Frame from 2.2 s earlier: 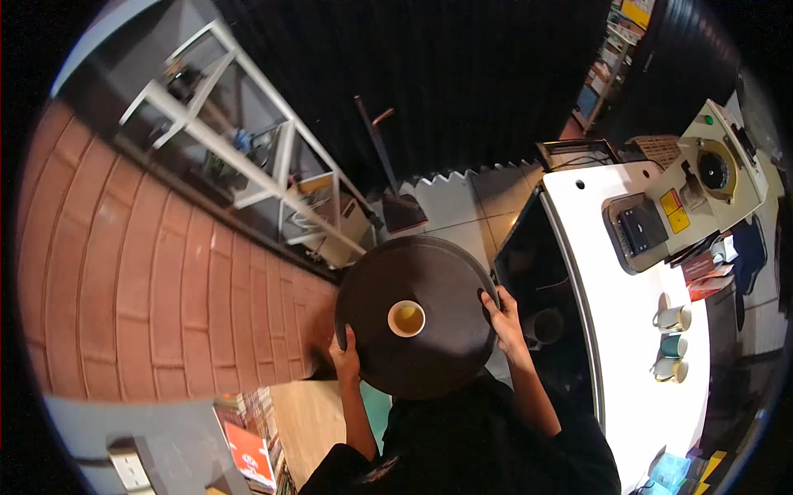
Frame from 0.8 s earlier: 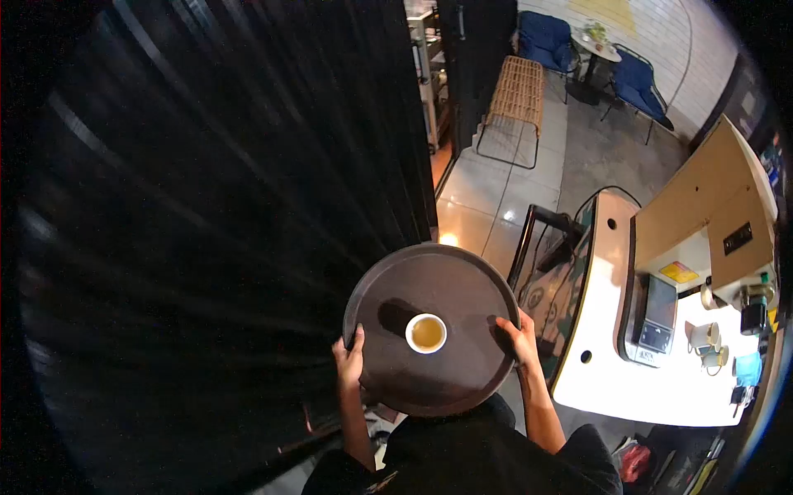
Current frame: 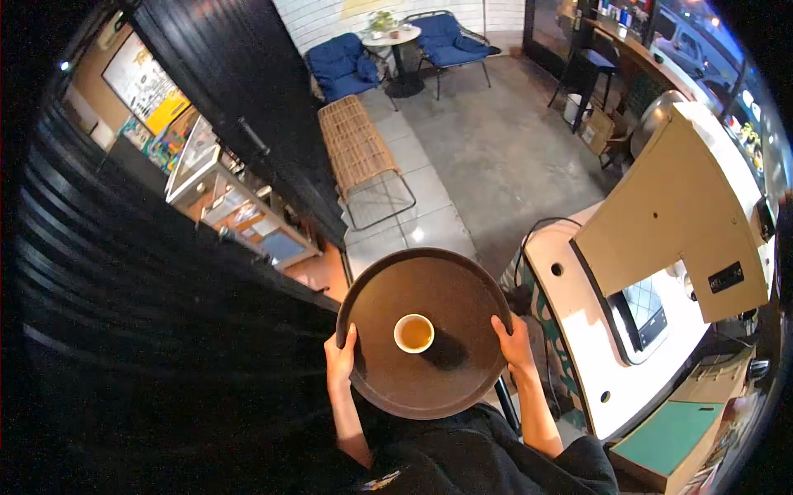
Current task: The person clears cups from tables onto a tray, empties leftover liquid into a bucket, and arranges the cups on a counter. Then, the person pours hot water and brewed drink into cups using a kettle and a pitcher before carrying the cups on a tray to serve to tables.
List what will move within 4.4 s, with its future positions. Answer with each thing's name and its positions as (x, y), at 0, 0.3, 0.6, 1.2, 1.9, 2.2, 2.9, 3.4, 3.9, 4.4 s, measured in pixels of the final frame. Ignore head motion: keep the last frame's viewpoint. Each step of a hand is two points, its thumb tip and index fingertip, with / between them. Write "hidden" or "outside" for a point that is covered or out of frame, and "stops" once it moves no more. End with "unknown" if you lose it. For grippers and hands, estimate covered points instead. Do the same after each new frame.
round dark brown serving tray: (424, 333) (413, 263) (418, 210) (469, 131) (528, 87) (548, 78) (593, 67) (617, 67) (644, 66) (652, 76)
teal cup with white interior: (414, 334) (410, 259) (416, 208) (466, 127) (530, 85) (549, 76) (593, 66) (617, 66) (646, 66) (655, 75)
left hand: (353, 324)/(357, 328) (353, 242)/(353, 245) (366, 185)/(368, 188) (429, 110)/(430, 116) (504, 66)/(504, 70) (529, 58)/(528, 62) (574, 49)/(572, 52) (593, 50)/(595, 54) (625, 48)/(630, 53) (633, 59)/(636, 63)
right hand: (493, 315)/(492, 308) (488, 254)/(484, 254) (490, 215)/(485, 223) (525, 140)/(519, 148) (570, 107)/(565, 112) (585, 100)/(580, 103) (623, 85)/(619, 88) (644, 82)/(641, 85) (665, 85)/(662, 87) (674, 94)/(671, 97)

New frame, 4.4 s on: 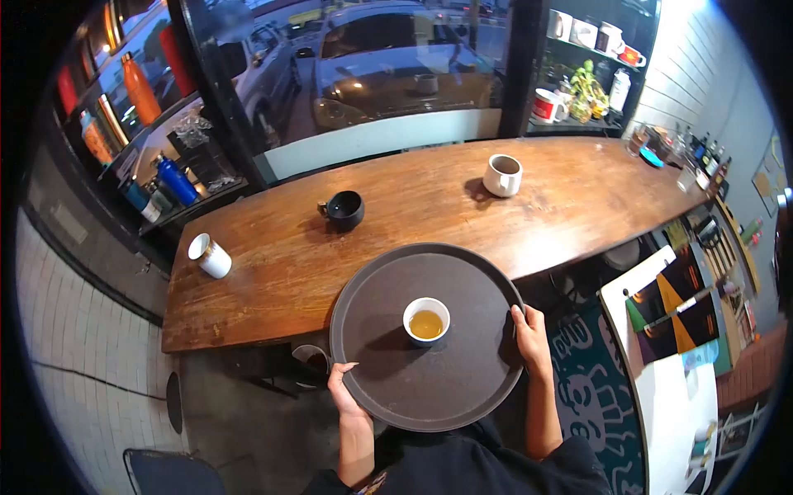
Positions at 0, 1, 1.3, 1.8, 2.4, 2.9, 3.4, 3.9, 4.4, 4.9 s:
round dark brown serving tray: (429, 337) (450, 300) (451, 298) (454, 294) (458, 292) (463, 290) (463, 290) (464, 290) (464, 290) (475, 292)
teal cup with white interior: (426, 321) (437, 289) (437, 288) (441, 284) (464, 267) (507, 186) (499, 177) stops
wide white mug: (502, 176) (503, 174) (541, 178) (574, 171) (574, 171) (574, 171) (574, 171) (574, 171) (567, 176) (570, 179)
left hand: (345, 361)/(358, 355) (376, 342)/(388, 332) (379, 338)/(388, 327) (385, 336)/(396, 324) (395, 341)/(407, 327) (399, 341)/(412, 318) (400, 340)/(412, 317) (400, 341)/(412, 318) (402, 341)/(414, 317) (418, 352)/(430, 323)
right hand: (513, 303)/(509, 314) (499, 182)/(511, 153) (537, 182)/(546, 156) (533, 196)/(539, 171) (470, 291)/(458, 249) (501, 195)/(509, 175) (492, 182)/(501, 166) (503, 188)/(513, 162) (555, 187)/(575, 164) (559, 187)/(576, 168)

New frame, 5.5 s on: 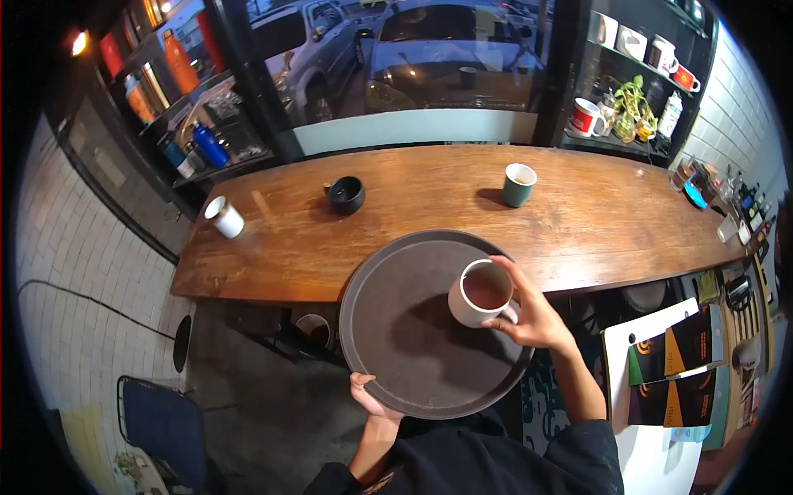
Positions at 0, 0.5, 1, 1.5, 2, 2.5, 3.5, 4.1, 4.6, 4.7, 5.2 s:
round dark brown serving tray: (437, 324) (358, 375) (287, 412) (248, 408) (255, 423) (289, 434) (303, 416) (304, 416) (318, 420) (311, 424) (273, 464)
wide white mug: (482, 293) (331, 372) (245, 410) (223, 394) (221, 374) (269, 366) (338, 322) (286, 332) (286, 342) (258, 357) (229, 486)
left hand: (363, 371)/(384, 343) (305, 433)/(314, 403) (276, 475)/(272, 454) (256, 464)/(244, 445) (260, 465)/(257, 456) (291, 466)/(293, 459) (306, 451)/(307, 445) (304, 448)/(311, 441) (325, 457)/(327, 449) (318, 461)/(320, 452) outside
right hand: (484, 322)/(495, 257) (364, 387)/(349, 330) (281, 412)/(285, 402) (242, 389)/(250, 398) (239, 370)/(249, 378) (285, 366)/(291, 372) (341, 324)/(344, 316) (300, 336)/(302, 331) (295, 331)/(293, 332) (273, 345)/(276, 348) (237, 471)/(247, 468)

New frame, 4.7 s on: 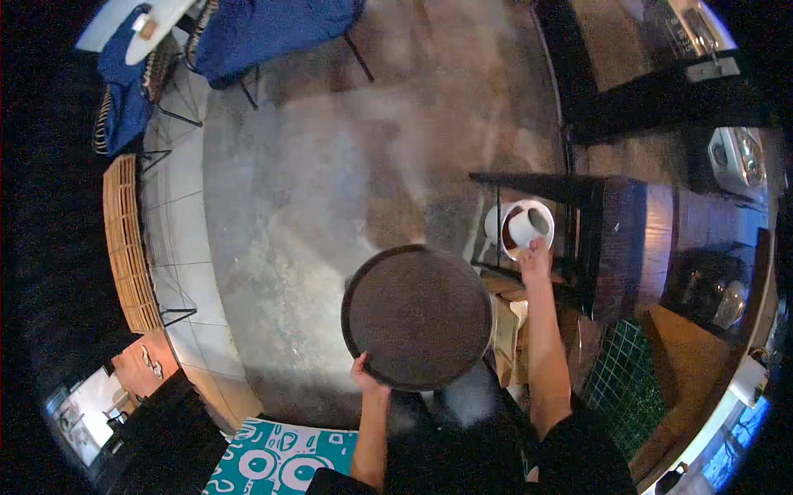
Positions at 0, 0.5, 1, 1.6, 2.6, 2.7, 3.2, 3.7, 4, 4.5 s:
round dark brown serving tray: (416, 318) (318, 342) (174, 445) (158, 457) (151, 471) (152, 472) (160, 486) outside outside outside
wide white mug: (529, 228) (271, 368) (170, 451) (157, 467) (156, 464) (156, 465) (165, 481) outside outside outside
left hand: (361, 353)/(373, 341) (279, 388)/(287, 365) (227, 474)/(217, 452) (212, 478)/(206, 469) (182, 485)/(179, 478) (177, 488)/(176, 481) outside/(185, 490) outside outside outside
right hand: (538, 232)/(535, 242) (296, 376)/(321, 388) (169, 451)/(181, 450) (144, 456)/(148, 455) (126, 442)/(128, 433) (129, 444)/(131, 436) (143, 469)/(148, 466) (171, 486)/(174, 482) outside outside

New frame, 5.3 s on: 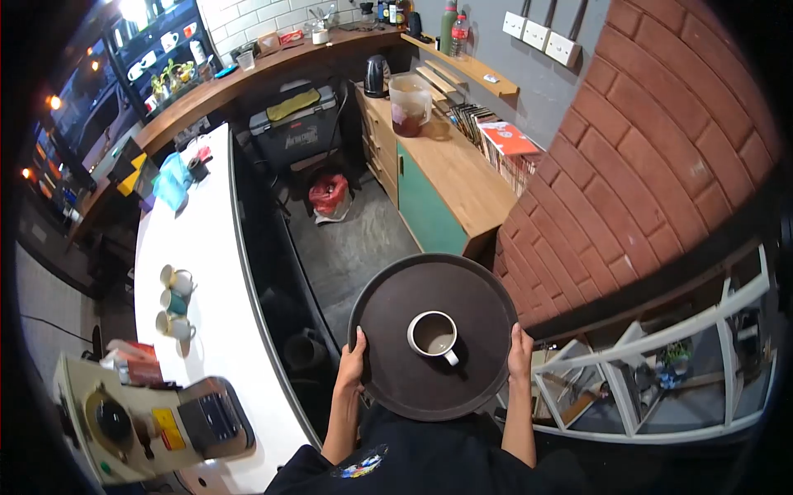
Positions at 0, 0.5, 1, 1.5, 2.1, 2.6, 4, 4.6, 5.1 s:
round dark brown serving tray: (434, 337) (406, 223) (431, 170) (450, 169) (461, 165) (455, 166) hidden hidden hidden
wide white mug: (432, 334) (406, 231) (430, 178) (449, 178) (460, 167) (442, 151) (181, 234) (168, 252) (164, 262)
left hand: (356, 323)/(371, 328) (345, 226)/(361, 238) (389, 166)/(393, 185) (413, 164)/(414, 182) (430, 161)/(417, 179) (388, 163)/(386, 171) (190, 239)/(187, 254) (188, 266)/(186, 276) (183, 274)/(180, 283)
right hand: (517, 320)/(502, 325) (480, 226)/(477, 242) (480, 183)/(482, 194) (493, 191)/(497, 196) (464, 178)/(459, 183) (447, 162)/(444, 167) (189, 227)/(201, 229) (174, 245)/(186, 243) (171, 257)/(181, 257)

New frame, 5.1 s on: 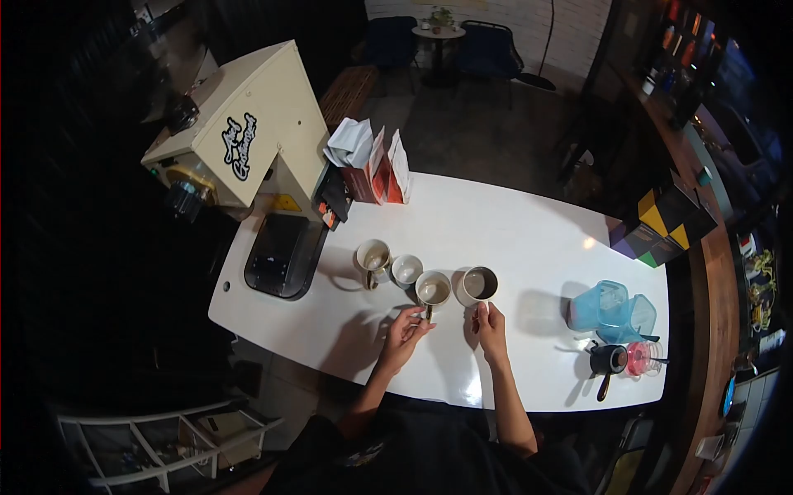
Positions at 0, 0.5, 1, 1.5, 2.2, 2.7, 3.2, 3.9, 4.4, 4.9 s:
teal cup with white interior: (406, 271) (406, 271) (406, 271) (406, 271) (406, 271) (408, 271) (400, 291) (398, 312) (404, 320) (405, 319)
left hand: (427, 322)/(425, 308) (435, 325)/(435, 309) (436, 319)/(438, 303) (388, 299)/(388, 289) (401, 295)/(391, 269) (411, 290)/(407, 278) (399, 303)/(393, 298) (409, 321)/(395, 290) (413, 331)/(404, 301) (413, 331)/(404, 299)
right hand: (481, 299)/(475, 315) (484, 311)/(489, 312) (483, 315)/(491, 309) (482, 313)/(487, 318) (442, 318)/(446, 321) (443, 318)/(447, 322) (440, 319)/(444, 322) (444, 320)/(447, 324) (444, 319)/(448, 318) (442, 316)/(444, 309)

